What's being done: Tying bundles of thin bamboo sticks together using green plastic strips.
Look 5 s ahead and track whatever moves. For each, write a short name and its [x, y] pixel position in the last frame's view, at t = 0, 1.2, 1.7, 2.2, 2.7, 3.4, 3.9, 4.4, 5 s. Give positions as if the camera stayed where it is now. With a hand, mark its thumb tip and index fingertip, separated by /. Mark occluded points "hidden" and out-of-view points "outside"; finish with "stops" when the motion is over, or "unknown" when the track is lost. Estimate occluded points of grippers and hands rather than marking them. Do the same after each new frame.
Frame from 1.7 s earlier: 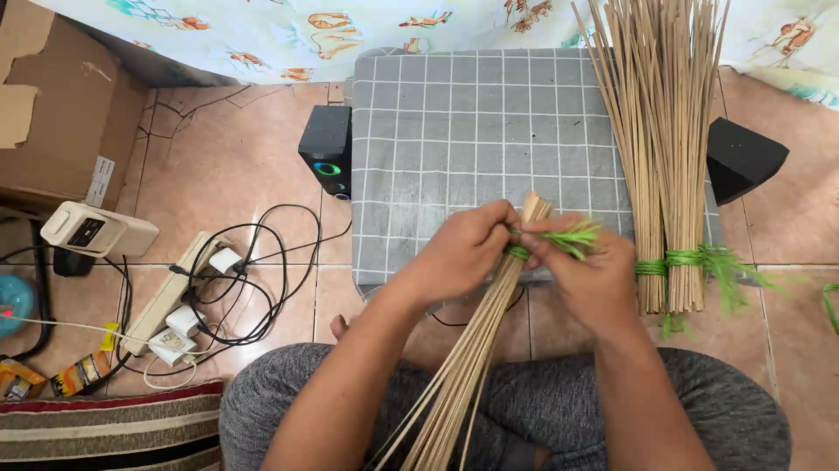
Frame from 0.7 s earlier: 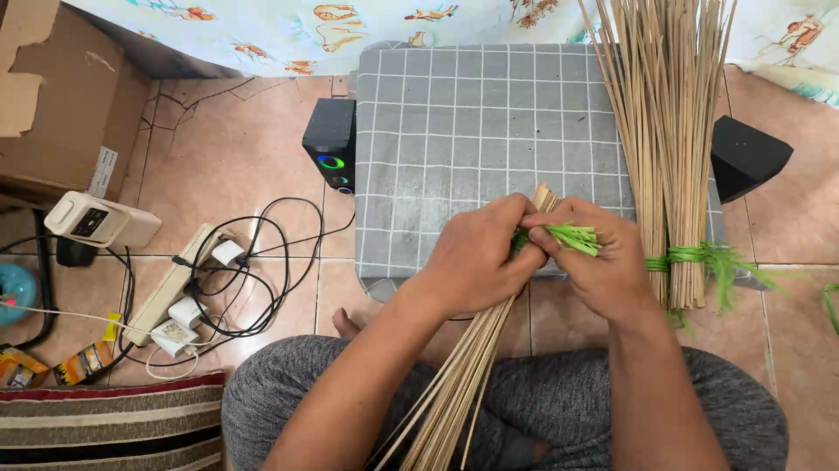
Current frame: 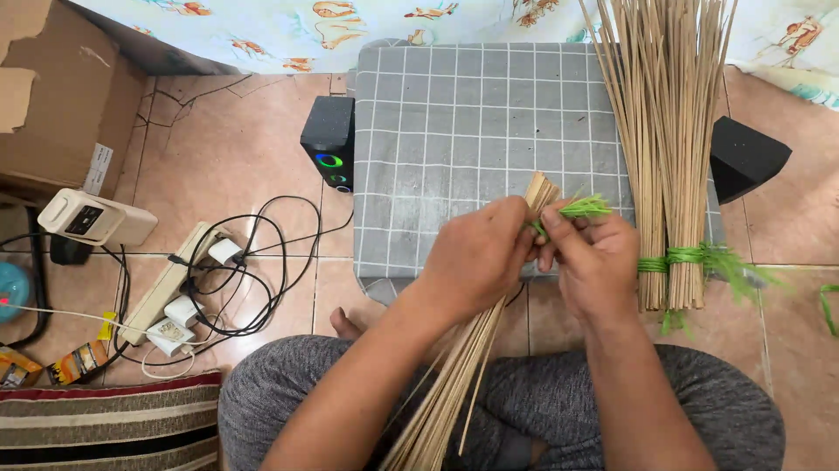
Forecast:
bundle of thin bamboo sticks: [475, 338] [496, 324] [487, 326] [469, 340] [447, 415] [439, 448] [438, 412] [429, 391] [421, 390]
green plastic strip: [545, 222] [527, 228] [521, 234] [501, 240] [487, 198] [462, 202] [467, 174] [451, 153] [418, 153]
left hand: [524, 233]/[521, 228] [512, 240]/[525, 246] [516, 231]/[525, 239] [473, 202]/[490, 179] [498, 262]/[500, 250] [479, 249]/[479, 221] [474, 250]/[466, 205] [463, 228]/[447, 183] [446, 217]/[436, 192]
right hand: [550, 211]/[547, 211] [539, 232]/[538, 223] [535, 229]/[535, 231] [539, 254]/[539, 271] [560, 308]/[561, 305] [511, 305]/[525, 274] [527, 280]/[531, 267] [527, 277]/[535, 271] [525, 271]/[538, 266]

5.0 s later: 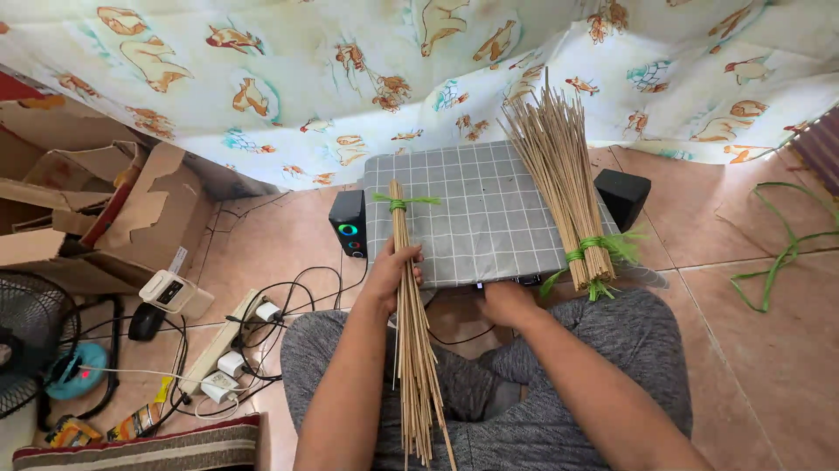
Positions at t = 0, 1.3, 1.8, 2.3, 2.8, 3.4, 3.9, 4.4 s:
bundle of thin bamboo sticks: [409, 314] [362, 262] [520, 204] [512, 196] [504, 198] stops
bundle of thin bamboo sticks: [570, 186] [570, 186] [570, 186] [570, 186] [557, 199] [498, 228] [372, 201] [397, 210]
green plastic strip: [397, 204] hidden [547, 314] [505, 261] [532, 253] stops
green plastic strip: [593, 243] [593, 243] [593, 243] [593, 243] [572, 272] [543, 311] [468, 293] [455, 305]
left hand: [418, 247]/[411, 238] [457, 271]/[464, 262] [450, 236]/[439, 209] [431, 255]/[426, 246] [439, 271]/[430, 255] [474, 262]/[478, 246] [439, 234]/[437, 220] [429, 238]/[429, 215]
right hand: [485, 302]/[496, 301] [508, 279]/[490, 233] [565, 293]/[569, 245] [524, 247]/[524, 229] [560, 225]/[585, 203] [541, 279]/[531, 251] [465, 313]/[464, 279] [461, 322]/[457, 291]

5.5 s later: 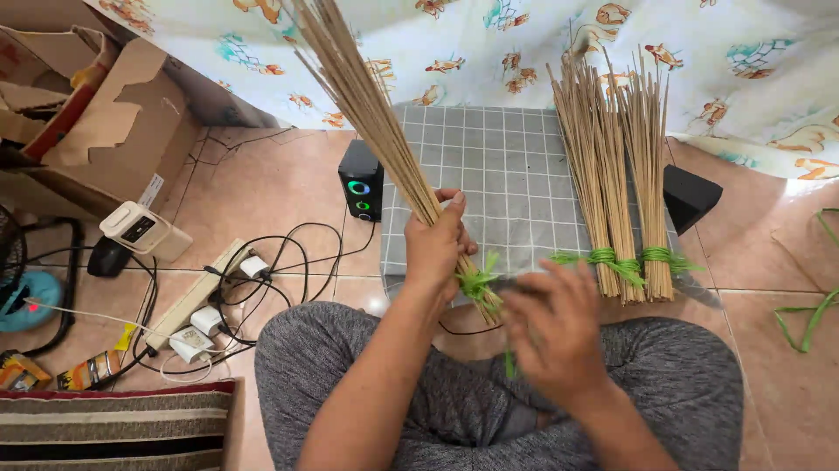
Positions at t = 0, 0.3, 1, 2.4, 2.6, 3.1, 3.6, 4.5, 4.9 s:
bundle of thin bamboo sticks: [400, 164] [425, 166] [457, 186] [317, 190] [300, 190] [366, 163] [299, 150] [467, 200] [450, 187]
green plastic strip: [477, 281] [488, 287] [499, 307] [498, 271] [518, 284] [504, 267] [615, 189] [536, 201] [536, 201]
left hand: [460, 200]/[457, 195] [481, 214]/[476, 210] [495, 209]/[495, 205] [374, 187]/[365, 171] [365, 187]/[353, 171] [447, 200]/[439, 177] [391, 183]/[375, 163] [489, 230]/[488, 228] [447, 213]/[438, 186]
right hand: [506, 314]/[506, 298] [499, 320]/[491, 306] [523, 305]/[516, 291] [669, 262]/[647, 260] [744, 275]/[739, 278] [488, 277]/[493, 243] [582, 195]/[582, 202] [473, 311]/[478, 266] [446, 246]/[451, 243]

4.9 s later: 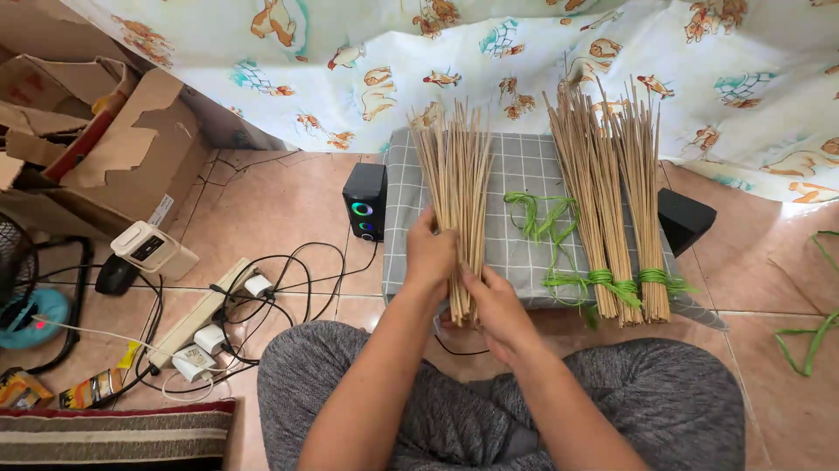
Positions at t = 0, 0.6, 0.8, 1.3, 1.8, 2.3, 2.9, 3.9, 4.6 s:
bundle of thin bamboo sticks: [459, 216] [454, 215] [461, 216] [462, 212] [456, 213] [456, 204] [461, 178] stops
bundle of thin bamboo sticks: [642, 209] [642, 209] [642, 209] [642, 209] [642, 209] [642, 209] [632, 182] [591, 161] [372, 137]
green plastic strip: [654, 276] [654, 276] [654, 276] [654, 276] [654, 276] hidden hidden [585, 296] [488, 283]
left hand: [455, 233]/[446, 207] [441, 238]/[442, 202] [441, 236]/[448, 202] [462, 245]/[451, 214] [480, 255]/[466, 223] [471, 258]/[470, 227] [464, 266]/[462, 227] [548, 247]/[557, 226] [482, 229]/[474, 222]
right hand: [454, 266]/[459, 262] [466, 286]/[477, 267] [476, 283]/[486, 259] [475, 301]/[481, 271] [488, 299]/[486, 276] [586, 246]/[591, 221] [640, 263]/[664, 235] [569, 285]/[531, 257] [513, 319]/[518, 289]

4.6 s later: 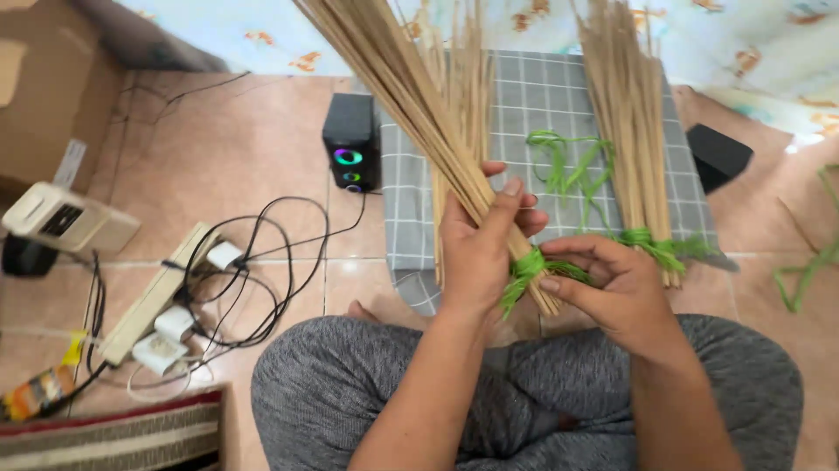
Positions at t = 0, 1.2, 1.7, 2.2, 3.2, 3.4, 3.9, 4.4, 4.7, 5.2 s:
bundle of thin bamboo sticks: [439, 144] [471, 149] [412, 132] [482, 151] [447, 144] [444, 148] [461, 112] [474, 110] [455, 112] [409, 125]
green plastic strip: [530, 267] [518, 273] [505, 252] [526, 265] [541, 245] [546, 245] [557, 229] [550, 228] [532, 222] [516, 213]
left hand: [512, 186]/[496, 173] [499, 210]/[494, 176] [474, 182]/[458, 165] [513, 185]/[500, 172] [506, 171]/[500, 185] [516, 177]/[508, 191] [523, 151]/[534, 182] [507, 140]/[504, 149] [485, 138]/[480, 148] [448, 136]/[446, 154]
right hand: [544, 289]/[548, 252] [549, 282]/[541, 272] [541, 291]/[534, 278] [545, 263]/[541, 262] [524, 281]/[526, 217] [520, 273]/[528, 219] [522, 254]/[538, 200] [517, 243]/[533, 199] [550, 244]/[539, 213] [536, 234]/[538, 210]

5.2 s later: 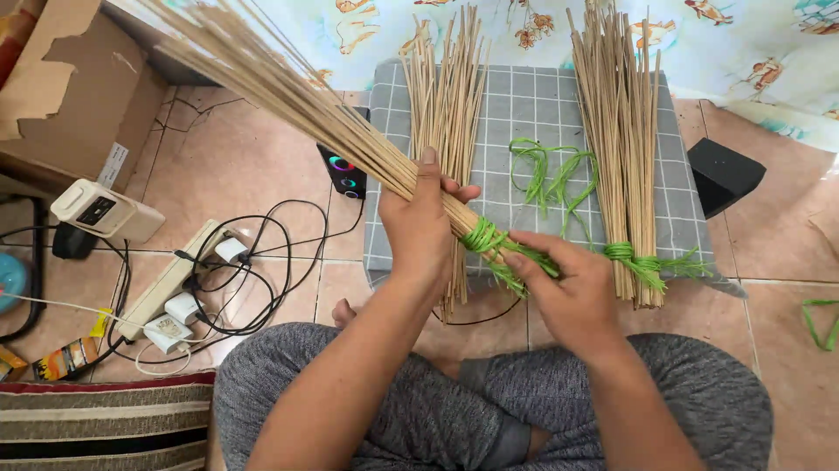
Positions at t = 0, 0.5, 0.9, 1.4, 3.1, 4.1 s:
bundle of thin bamboo sticks: [361, 147] [351, 137] [358, 165] [364, 185] [329, 136] [268, 152]
green plastic strip: [485, 237] [487, 232] [491, 225] [515, 214] [529, 251] [540, 223]
left hand: [425, 157]/[425, 174] [428, 151]/[430, 172] [404, 156]/[421, 176] [417, 161]/[443, 180] [430, 158]/[429, 167] [331, 139]/[340, 154]
right hand: [507, 259]/[512, 235] [549, 242]/[558, 195] [467, 292]/[584, 209] [524, 227]/[542, 232] [667, 215]/[652, 162] [629, 224]/[621, 233]

